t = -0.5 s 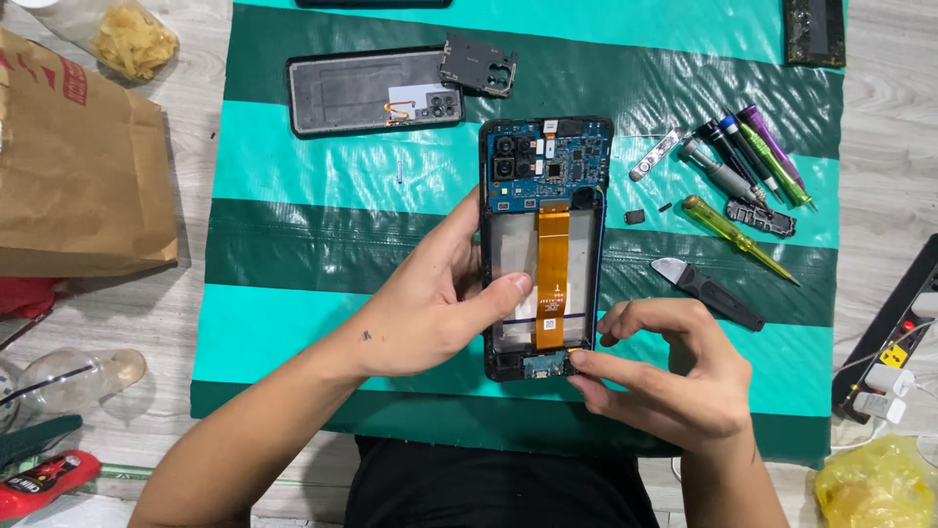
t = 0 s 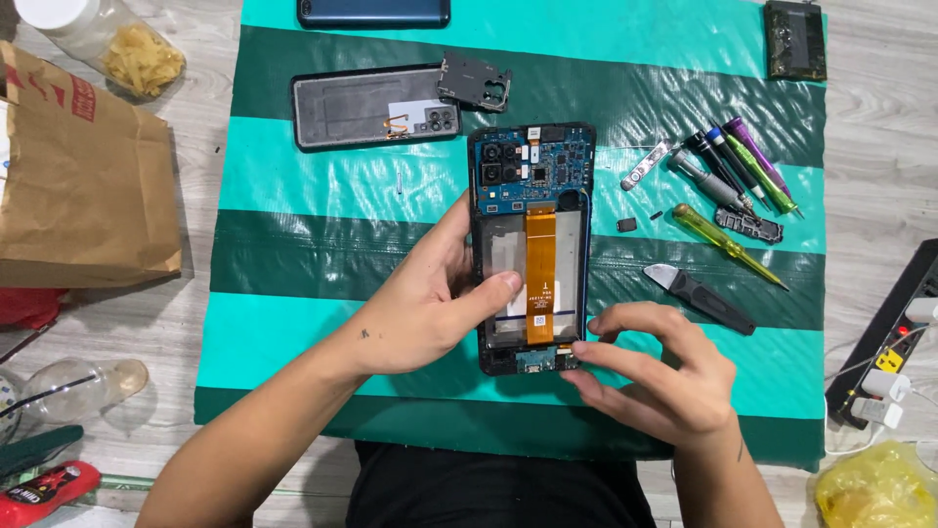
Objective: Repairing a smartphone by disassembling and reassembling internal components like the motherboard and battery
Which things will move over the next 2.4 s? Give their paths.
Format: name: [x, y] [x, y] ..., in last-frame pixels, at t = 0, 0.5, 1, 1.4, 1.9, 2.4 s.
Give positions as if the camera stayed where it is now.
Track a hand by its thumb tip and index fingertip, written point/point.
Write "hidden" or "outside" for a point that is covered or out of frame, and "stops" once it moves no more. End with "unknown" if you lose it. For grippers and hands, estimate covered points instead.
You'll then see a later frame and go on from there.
opened smartphone with exposed blue motherboard and orange flex cable: [532, 251] [532, 252] [531, 248] [535, 249] [538, 254] [552, 245]
left hand: [511, 285]/[523, 174] [515, 285]/[529, 182] [516, 281]/[528, 176] [512, 286]/[529, 177] [517, 289]/[532, 182] [548, 344]/[539, 187]

